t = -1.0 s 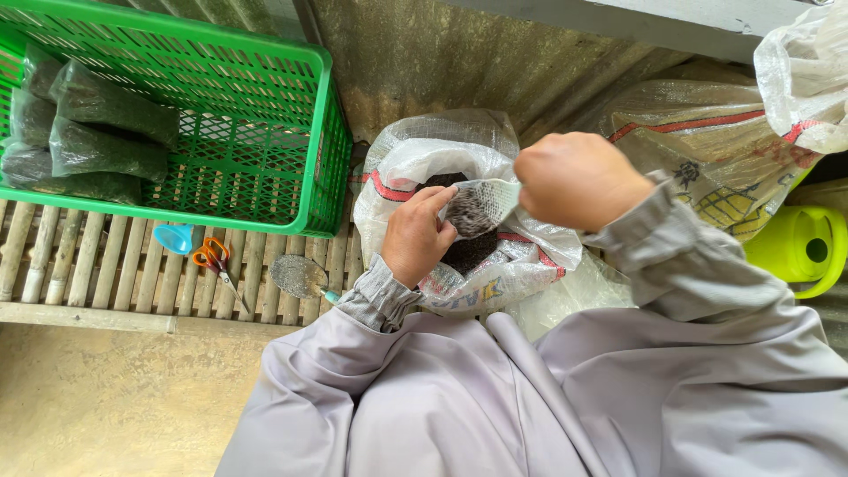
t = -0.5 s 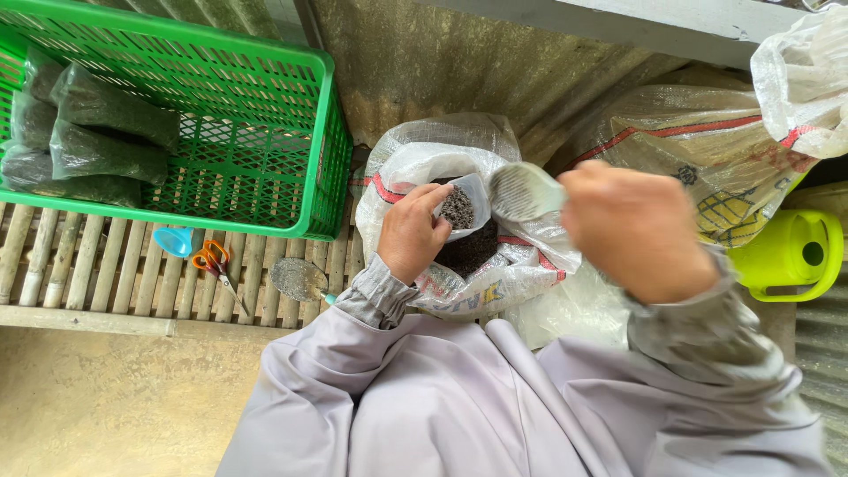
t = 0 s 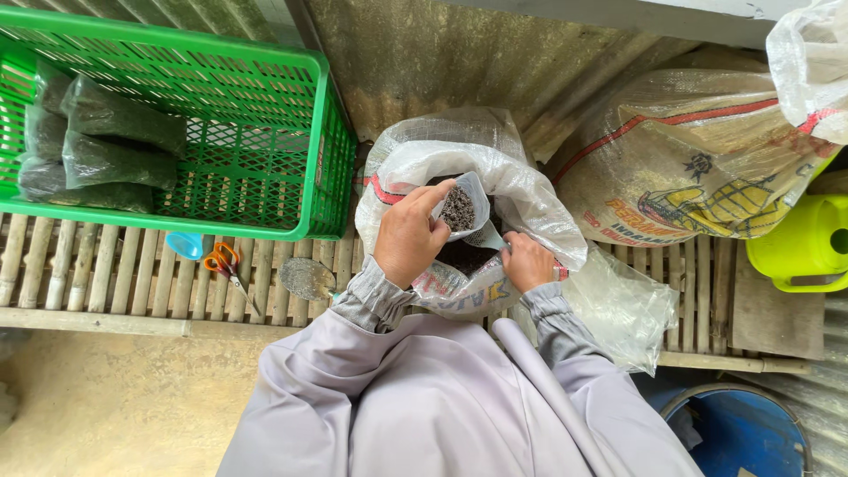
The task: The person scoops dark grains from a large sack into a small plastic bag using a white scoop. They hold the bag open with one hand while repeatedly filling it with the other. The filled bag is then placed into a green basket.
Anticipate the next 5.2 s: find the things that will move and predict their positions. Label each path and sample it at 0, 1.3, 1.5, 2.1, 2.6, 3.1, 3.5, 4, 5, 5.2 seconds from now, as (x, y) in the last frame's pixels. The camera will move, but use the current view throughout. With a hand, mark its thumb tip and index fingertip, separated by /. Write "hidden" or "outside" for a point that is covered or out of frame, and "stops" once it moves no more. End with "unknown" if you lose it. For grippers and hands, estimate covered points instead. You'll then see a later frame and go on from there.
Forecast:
white plastic scoop: (489, 238) hidden hidden (504, 249) stops
small clear plastic bag of dark grains: (461, 208) (463, 218) (464, 220) (466, 228) (463, 227) (471, 227) (459, 215) (463, 222) stops
left hand: (437, 224)/(452, 181) (438, 200)/(440, 193) (439, 206)/(440, 196) (432, 216)/(438, 204) (442, 260)/(447, 199) (453, 218)/(464, 213) (432, 191)/(448, 186) (438, 202)/(453, 199) (445, 218)/(444, 212) (440, 217)/(439, 212)
right hand: (502, 248)/(506, 239) (501, 214)/(510, 224) (502, 216)/(510, 224) (504, 221)/(509, 228) (505, 218)/(510, 228) (520, 217)/(511, 228) (480, 239)/(459, 231) (485, 242)/(493, 196) (505, 221)/(501, 214) (486, 236)/(486, 214)

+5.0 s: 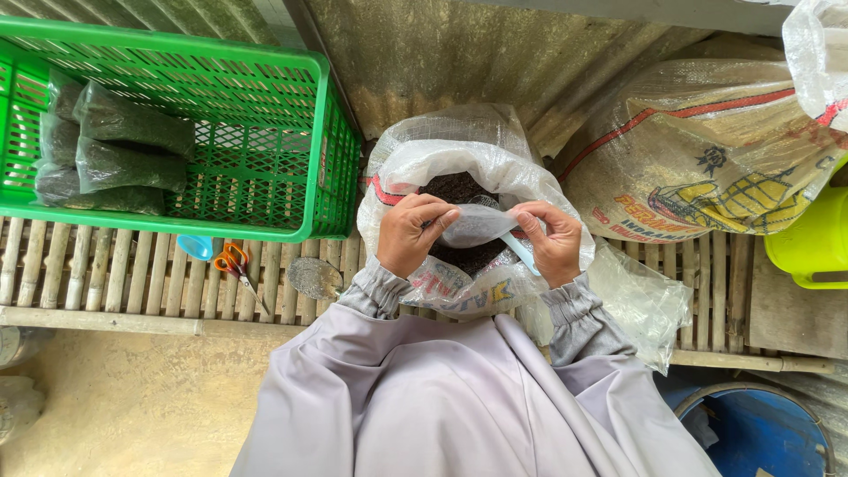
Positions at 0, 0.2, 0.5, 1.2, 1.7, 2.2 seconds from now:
left hand: (455, 217)/(455, 210) (450, 215)/(449, 211) (460, 233)/(460, 209) (455, 207)/(456, 216) (448, 203)/(447, 187) (442, 201)/(448, 187)
right hand: (517, 218)/(513, 211) (497, 234)/(498, 211) (501, 223)/(495, 217) (507, 213)/(501, 213) (508, 211)/(520, 199) (510, 231)/(510, 218)

